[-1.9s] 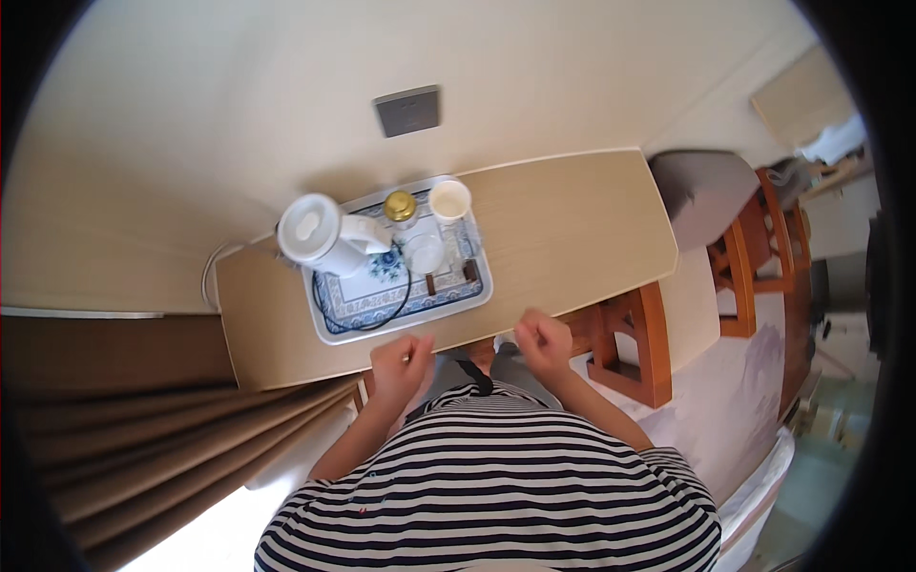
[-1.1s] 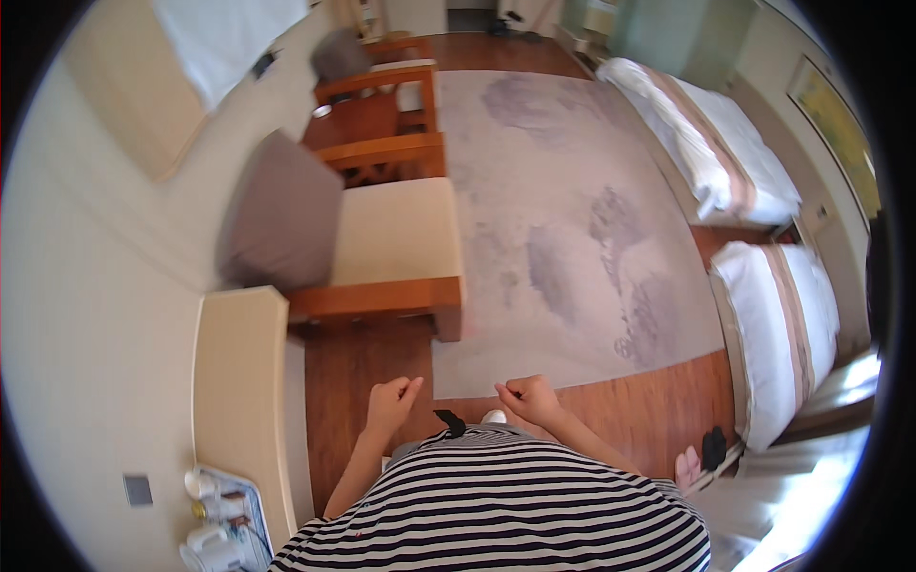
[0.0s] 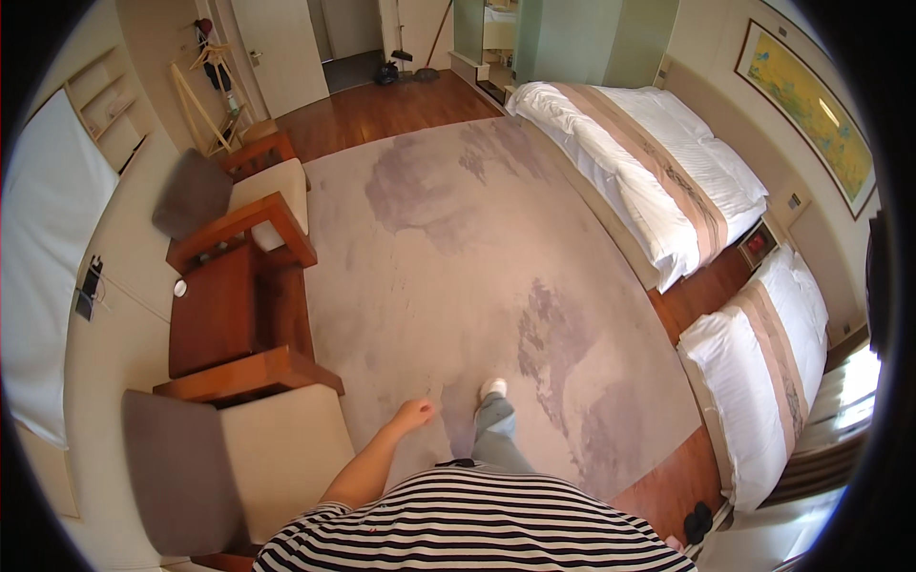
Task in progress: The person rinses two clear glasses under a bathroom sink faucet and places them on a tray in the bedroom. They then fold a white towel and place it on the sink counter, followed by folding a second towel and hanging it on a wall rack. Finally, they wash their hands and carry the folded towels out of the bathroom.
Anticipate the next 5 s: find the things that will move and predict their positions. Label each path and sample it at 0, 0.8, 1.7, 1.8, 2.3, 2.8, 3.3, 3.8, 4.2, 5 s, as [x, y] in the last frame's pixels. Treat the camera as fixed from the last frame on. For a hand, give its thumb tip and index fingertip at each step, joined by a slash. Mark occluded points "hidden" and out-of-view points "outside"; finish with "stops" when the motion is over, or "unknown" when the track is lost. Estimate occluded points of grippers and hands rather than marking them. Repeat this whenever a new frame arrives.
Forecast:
white hand towel: hidden hidden hidden hidden hidden [549, 40] [549, 40] [549, 40] [550, 39] [536, 18]
left hand: [433, 410]/[431, 415] [404, 286]/[406, 290] [408, 159]/[409, 161] [404, 156]/[403, 158] [419, 85]/[419, 85] [428, 82]/[428, 84] [452, 56]/[451, 57] [502, 38]/[503, 39] [521, 31]/[522, 33] [536, 14]/[540, 17]
right hand: [564, 498]/[562, 505] [550, 259]/[554, 263] [504, 114]/[504, 117] [497, 106]/[497, 109] [512, 116]/[510, 116] [503, 71]/[503, 73] [505, 49]/[505, 51] [532, 26]/[536, 24] [544, 31]/[546, 31] [537, 1]/[536, 3]

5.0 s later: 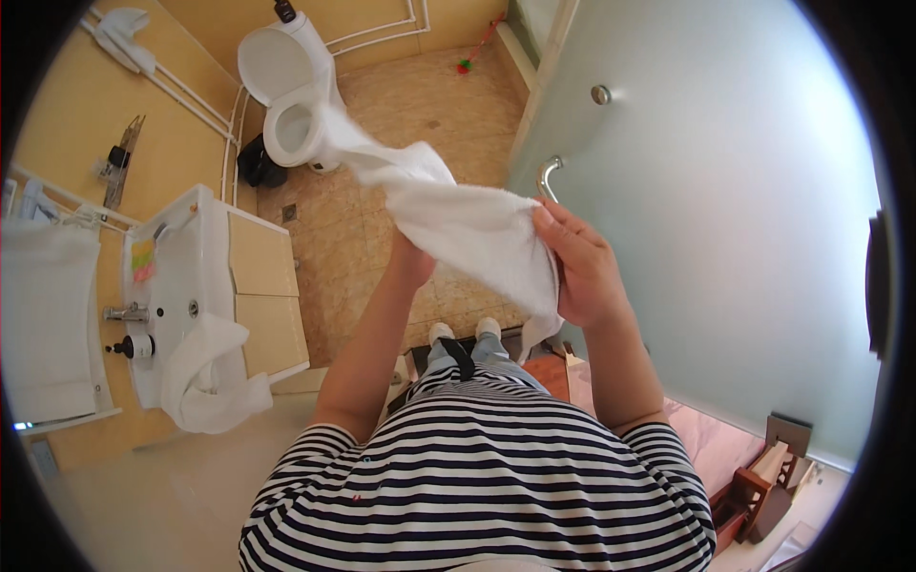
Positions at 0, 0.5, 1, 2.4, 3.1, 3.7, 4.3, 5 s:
white hand towel: [458, 226] [463, 255] [434, 213] [396, 221] [293, 216] [219, 251] [208, 266] [210, 274]
left hand: [403, 200]/[430, 184] [378, 238]/[381, 216] [327, 217]/[321, 203] [324, 261]/[317, 255] [239, 265]/[230, 254] [190, 319]/[198, 327] [202, 314]/[190, 330] [195, 356]/[183, 379]
right hand: [542, 207]/[505, 212] [558, 191]/[549, 190] [535, 188]/[527, 176] [473, 203]/[470, 180] [341, 165]/[334, 159] [203, 193]/[209, 194] [195, 218]/[180, 218] [217, 236]/[206, 237]

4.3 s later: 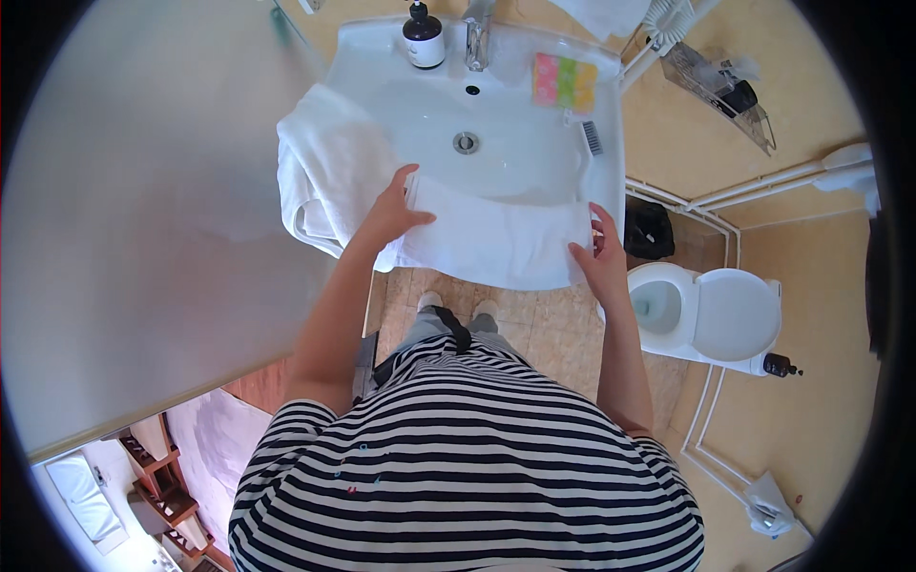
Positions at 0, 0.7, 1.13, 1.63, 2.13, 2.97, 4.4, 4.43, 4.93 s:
large white bath towel: [332, 169] [337, 164] [319, 167] [179, 274] [194, 439] [257, 380] [352, 337] [354, 336] [311, 353]
left hand: [427, 210]/[414, 171] [363, 192]/[328, 168] [248, 147]/[250, 140] [57, 360]/[56, 318] [151, 453]/[144, 439] [165, 389]/[172, 371] [308, 376]/[291, 356] [303, 376]/[289, 358] [238, 422]/[232, 414]
right hand: [576, 245]/[592, 209] [534, 265]/[545, 239] [511, 261]/[523, 230] [496, 263]/[512, 222] [342, 326]/[326, 289] [305, 408]/[292, 384] [307, 332]/[302, 323] [312, 324]/[306, 315] [321, 284]/[321, 274]

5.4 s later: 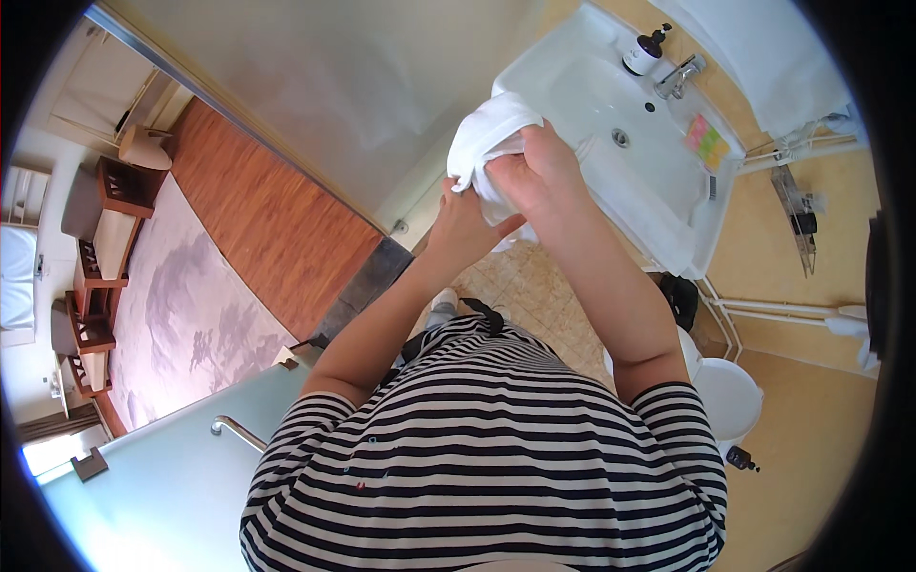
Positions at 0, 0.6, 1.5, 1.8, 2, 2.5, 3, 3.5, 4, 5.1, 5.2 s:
large white bath towel: [487, 146] [515, 157] [579, 220] [584, 231] [596, 242] [514, 167] [488, 251] [574, 192] [543, 273] [655, 203] [662, 198]
left hand: [510, 218]/[476, 189] [409, 176]/[419, 160] [516, 262]/[525, 239] [488, 232]/[496, 216] [470, 258]/[489, 247] [401, 68]/[412, 41] [396, 265]/[369, 203] [379, 92]/[451, 71] [448, 219]/[459, 204] [592, 165]/[587, 146] [601, 159]/[596, 140]
right hand: [511, 117]/[507, 102] [640, 114]/[638, 99] [624, 199]/[607, 181] [678, 228]/[656, 207] [696, 231]/[676, 211] [687, 143]/[635, 137] [577, 282]/[585, 253] [726, 222]/[700, 203] [614, 307]/[591, 297] [691, 243]/[679, 237] [692, 249]/[685, 238]

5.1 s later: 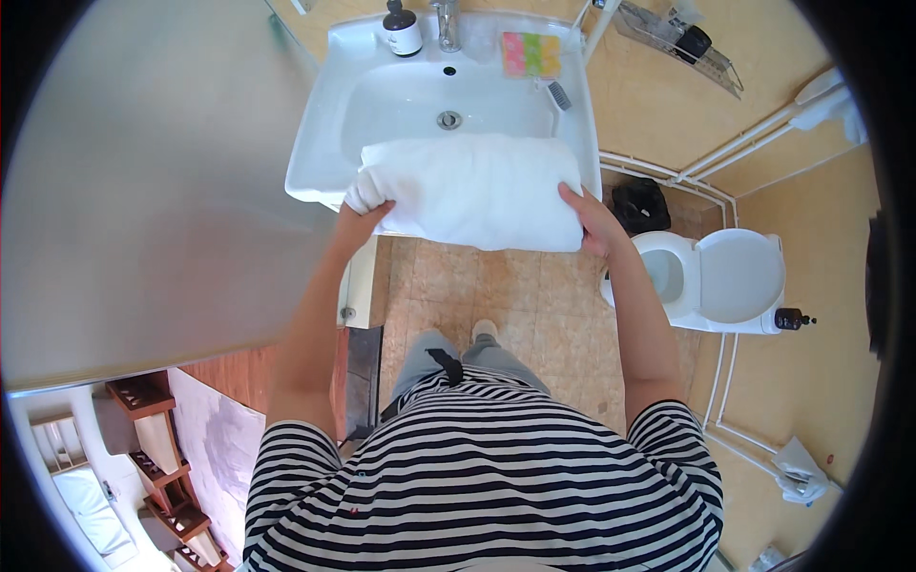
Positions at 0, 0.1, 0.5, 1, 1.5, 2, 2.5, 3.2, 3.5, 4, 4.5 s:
large white bath towel: [472, 190] [469, 185] [465, 200] [475, 174] [483, 206] [466, 182] [479, 182] [508, 213] stops
left hand: [394, 204]/[384, 185] [389, 197]/[379, 179] [339, 223]/[337, 204] [415, 178]/[402, 151] [412, 233]/[393, 193] [383, 184]/[364, 159] [483, 195]/[479, 154] [603, 206]/[607, 170] [717, 386]/[725, 381] [777, 430]/[778, 431] [788, 437]/[789, 439]
right hand: [560, 186]/[551, 183] [561, 193]/[556, 181] [584, 232]/[573, 198] [575, 214]/[573, 191] [595, 231]/[587, 228] [582, 216]/[583, 203] [568, 232]/[593, 222] [658, 437]/[667, 435] [682, 475]/[683, 472] [742, 488]/[743, 484] [802, 494]/[803, 488]

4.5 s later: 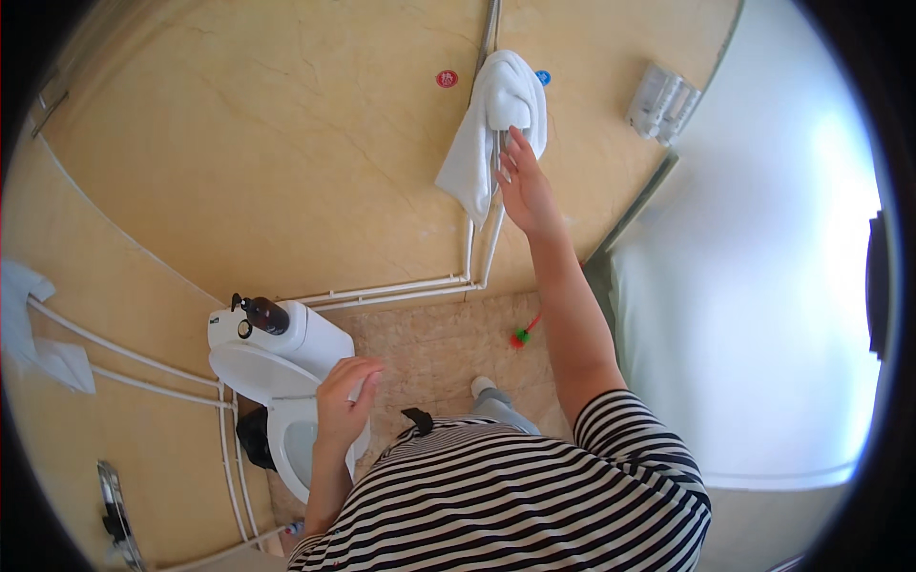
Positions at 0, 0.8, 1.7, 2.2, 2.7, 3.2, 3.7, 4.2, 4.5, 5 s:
white hand towel: [490, 129] [413, 340] outside hidden hidden outside outside outside stops
left hand: [377, 376]/[381, 368] [359, 385]/[360, 361] outside unknown
right hand: [519, 145]/[510, 131] [463, 262]/[418, 220] outside outside unknown

